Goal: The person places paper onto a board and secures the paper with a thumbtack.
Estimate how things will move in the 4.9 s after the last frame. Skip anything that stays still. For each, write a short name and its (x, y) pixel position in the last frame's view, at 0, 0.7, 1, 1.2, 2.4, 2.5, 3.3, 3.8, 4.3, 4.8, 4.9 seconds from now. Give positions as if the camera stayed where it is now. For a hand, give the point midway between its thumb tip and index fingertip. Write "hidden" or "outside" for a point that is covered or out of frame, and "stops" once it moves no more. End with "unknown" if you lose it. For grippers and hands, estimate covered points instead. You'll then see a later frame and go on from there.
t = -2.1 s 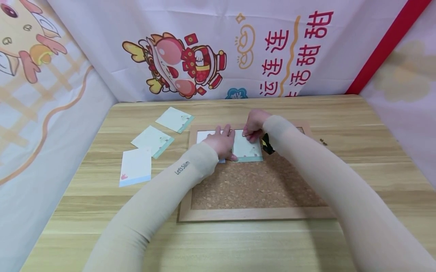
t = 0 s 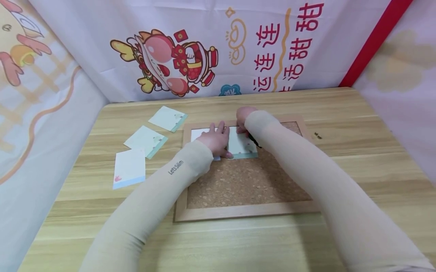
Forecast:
right hand: (236, 130) (236, 133) (233, 133) (234, 132) (303, 132) (308, 136) (310, 155) stops

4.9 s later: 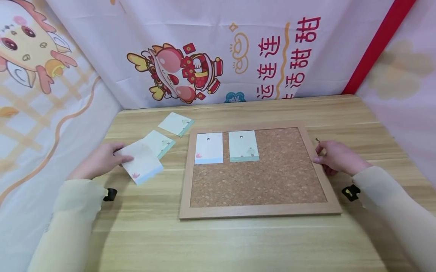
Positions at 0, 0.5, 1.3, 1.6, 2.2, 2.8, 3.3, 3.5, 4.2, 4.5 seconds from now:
white note paper with blue border: (141, 161) (152, 147) (234, 156) (255, 167) (272, 166) (289, 142) (289, 137) (290, 140) (288, 144) (287, 144)
left hand: (130, 158) (142, 145) (218, 150) (233, 158) (251, 155) (272, 134) (272, 131) (272, 133) stops

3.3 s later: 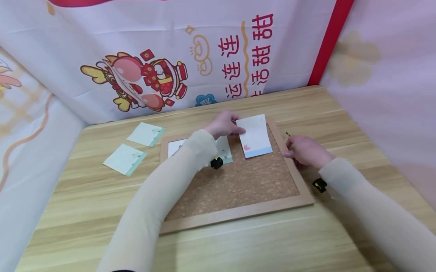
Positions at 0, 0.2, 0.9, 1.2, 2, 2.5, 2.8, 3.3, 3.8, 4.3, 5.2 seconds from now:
metal thumbtack: (287, 133) (287, 133) (287, 133) (287, 133) (287, 133) (287, 133) (287, 133) (287, 133) (286, 134) (279, 125) (248, 153)
left hand: (240, 131) (241, 133) (243, 135) (241, 134) (243, 145) (240, 148) (240, 147) (241, 143) stops
right hand: (282, 153) (282, 153) (282, 153) (282, 153) (282, 153) (282, 152) (286, 144) (287, 134) (281, 134) (275, 127) (246, 154)

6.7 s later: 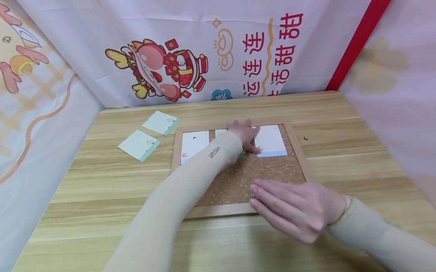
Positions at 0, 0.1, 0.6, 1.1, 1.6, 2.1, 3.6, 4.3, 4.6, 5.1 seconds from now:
metal thumbtack: (253, 196) (255, 177) (276, 122) (267, 127) stops
right hand: (254, 201) (257, 184) (273, 122) (266, 129) stops

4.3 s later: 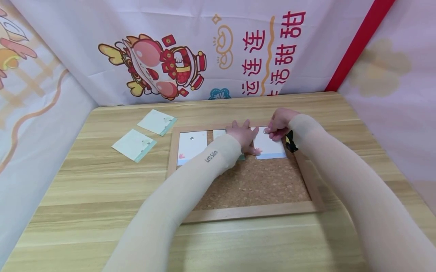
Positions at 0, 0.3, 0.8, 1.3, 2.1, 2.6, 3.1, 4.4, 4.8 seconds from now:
right hand: (263, 132) (263, 131) (263, 131) (263, 133) (263, 132) (275, 122) (290, 154) (299, 202) (299, 201)

